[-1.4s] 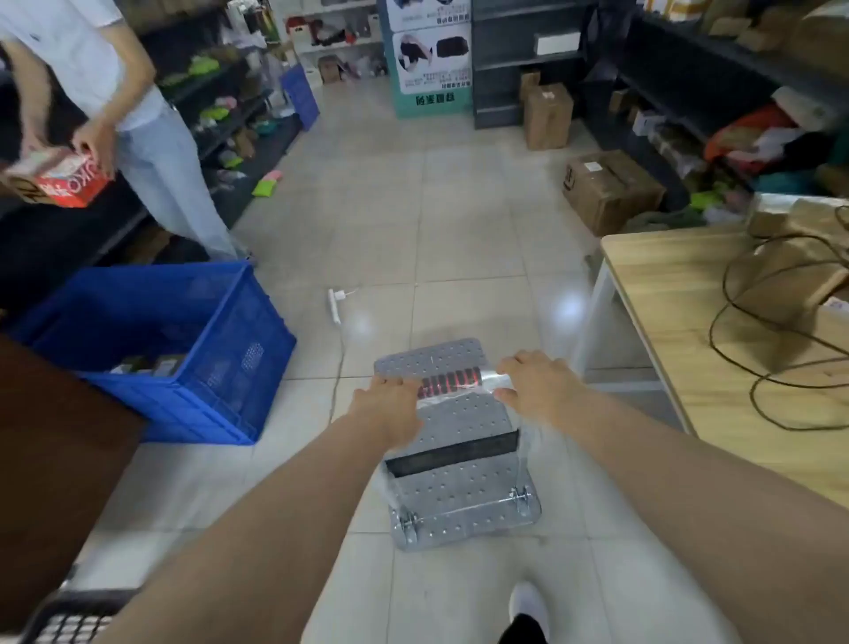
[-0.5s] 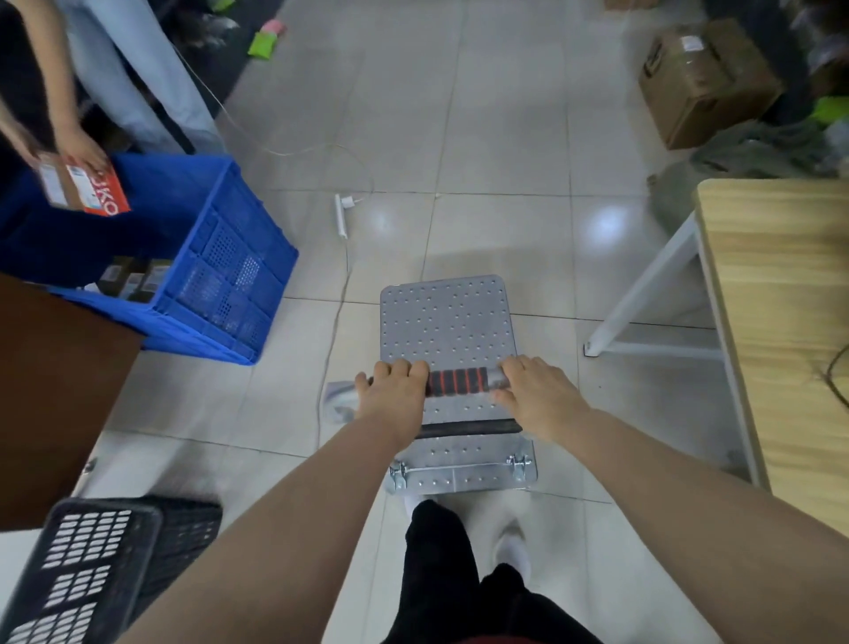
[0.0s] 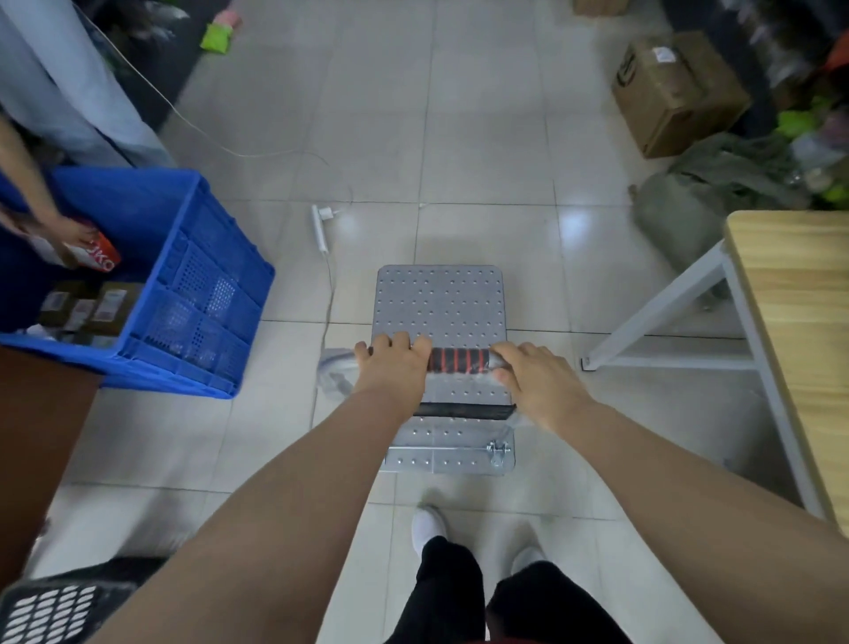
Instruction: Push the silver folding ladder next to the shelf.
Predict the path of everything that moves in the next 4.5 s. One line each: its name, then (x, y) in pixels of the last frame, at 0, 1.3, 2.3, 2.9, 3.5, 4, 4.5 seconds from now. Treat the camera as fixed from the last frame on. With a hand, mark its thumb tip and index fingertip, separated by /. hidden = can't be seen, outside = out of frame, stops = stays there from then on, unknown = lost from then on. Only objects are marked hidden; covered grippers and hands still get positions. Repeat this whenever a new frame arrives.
silver folding platform cart: (444, 369) (447, 149) (433, 18) outside outside outside outside
left hand: (393, 381)/(416, 343) (413, 156)/(429, 138) (410, 13)/(409, 8) outside outside outside outside
right hand: (497, 367)/(492, 352) (490, 139)/(480, 129) (458, 20)/(452, 10) outside outside outside outside

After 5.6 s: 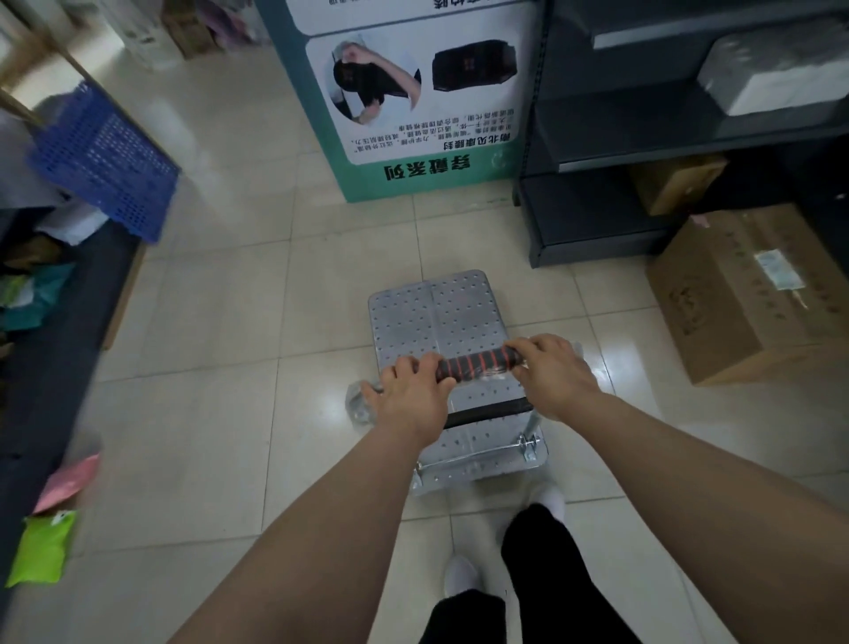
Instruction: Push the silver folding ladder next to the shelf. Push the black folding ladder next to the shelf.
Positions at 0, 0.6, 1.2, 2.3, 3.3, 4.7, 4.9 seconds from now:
silver folding platform cart: (456, 378) (441, 234) (409, 160) (430, 149) hidden hidden hidden
left hand: (448, 374)/(438, 364) (415, 231)/(406, 231) (408, 148)/(397, 156) (392, 164)/(372, 155) outside unknown
right hand: (515, 363)/(508, 342) (470, 219)/(462, 211) (454, 141)/(448, 135) (440, 146)/(412, 130) outside unknown

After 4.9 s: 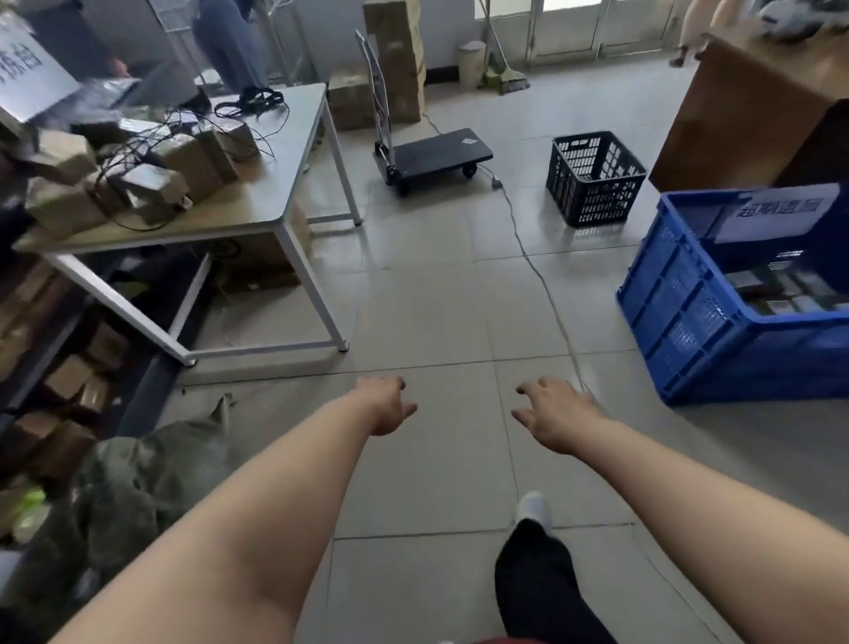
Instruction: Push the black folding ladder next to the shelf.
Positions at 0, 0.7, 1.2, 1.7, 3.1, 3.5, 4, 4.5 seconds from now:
left hand: (415, 401)/(398, 383) (428, 180)/(417, 180) (392, 102)/(386, 103) (383, 52)/(377, 53) (358, 33)/(357, 31) (373, 30)/(378, 27) (375, 32)/(378, 38) (371, 33)/(374, 39)
right hand: (514, 406)/(520, 387) (469, 177)/(474, 176) (426, 100)/(432, 102) (410, 53)/(414, 55) (367, 43)/(371, 37) (383, 40)/(390, 37) (381, 28)/(396, 40) (376, 34)/(380, 39)

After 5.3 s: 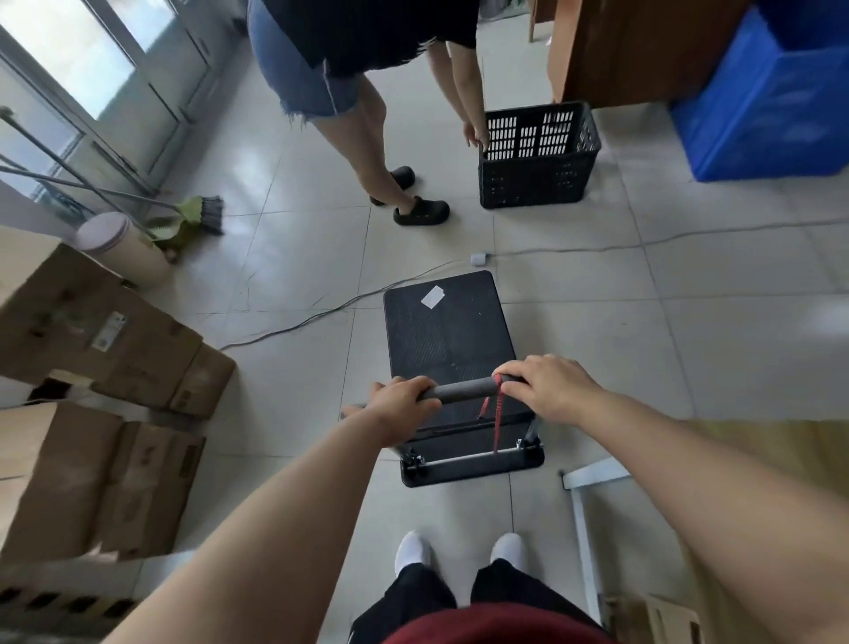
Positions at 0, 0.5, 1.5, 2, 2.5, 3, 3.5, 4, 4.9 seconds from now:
black folding platform cart: (455, 372) (446, 389) (516, 283) (549, 207) (652, 193) (779, 167) outside outside outside
left hand: (432, 395)/(438, 395) (417, 399)/(429, 394) (481, 279)/(485, 282) (533, 212)/(537, 216) (636, 182)/(641, 191) (753, 157)/(754, 168) outside outside outside
right hand: (502, 379)/(494, 374) (490, 408)/(486, 396) (538, 313)/(543, 303) (573, 247)/(579, 241) (676, 224)/(681, 224) (805, 198)/(806, 199) outside outside outside

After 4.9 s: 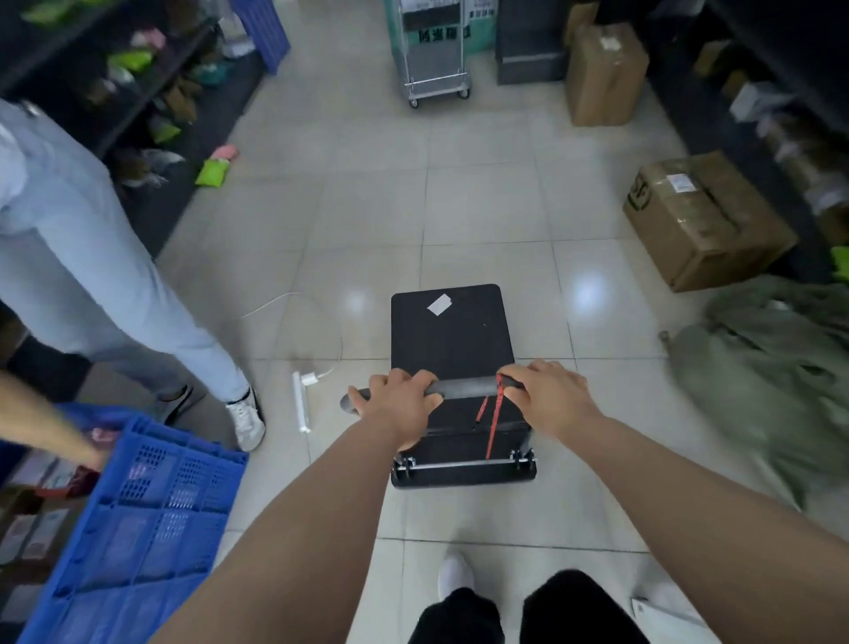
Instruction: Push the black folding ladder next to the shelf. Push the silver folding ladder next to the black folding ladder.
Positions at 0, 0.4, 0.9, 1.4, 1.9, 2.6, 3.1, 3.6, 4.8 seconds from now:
black folding platform cart: (456, 381) (466, 256) (462, 162) (424, 104) (418, 61) (398, 23) (390, 11) (407, 199) (407, 199)
left hand: (431, 390)/(431, 386) (433, 257)/(433, 257) (445, 161)/(444, 168) (408, 105)/(409, 111) (401, 61)/(400, 69) (391, 20)/(390, 29) (381, 11)/(380, 19) outside outside
right hand: (509, 385)/(500, 376) (497, 249)/(489, 248) (494, 154)/(488, 155) (453, 100)/(450, 103) (440, 55)/(437, 61) (422, 16)/(419, 18) (411, 5)/(408, 8) outside outside

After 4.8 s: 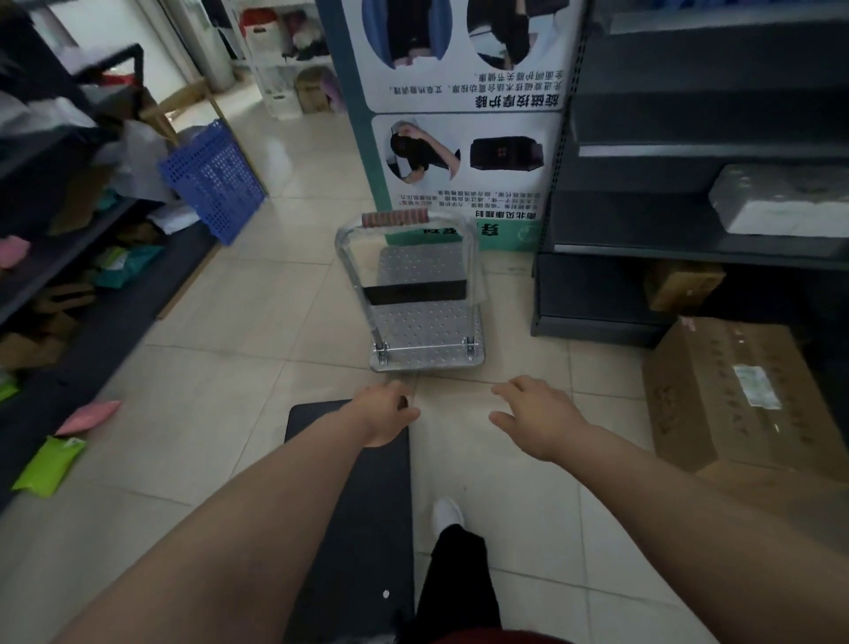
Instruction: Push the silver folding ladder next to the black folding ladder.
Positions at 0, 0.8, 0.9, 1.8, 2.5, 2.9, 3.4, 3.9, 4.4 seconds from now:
silver folding platform cart: (424, 303) (424, 303) (428, 299) (425, 291) (441, 287) (467, 282) (481, 269) (478, 237) (477, 215)
left hand: (413, 411)/(402, 394) (411, 225)/(399, 216) (408, 210)/(396, 200) (384, 224)/(387, 220) (417, 229)/(420, 228) (448, 224)/(451, 222) (460, 208)/(463, 208) (461, 187)/(465, 186) (465, 181)/(468, 184)
right hand: (492, 409)/(495, 385) (468, 221)/(467, 214) (466, 206)/(464, 201) (436, 220)/(439, 220) (469, 222)/(473, 224) (501, 221)/(504, 223) (512, 209)/(516, 215) (512, 191)/(515, 197) (515, 185)/(517, 184)

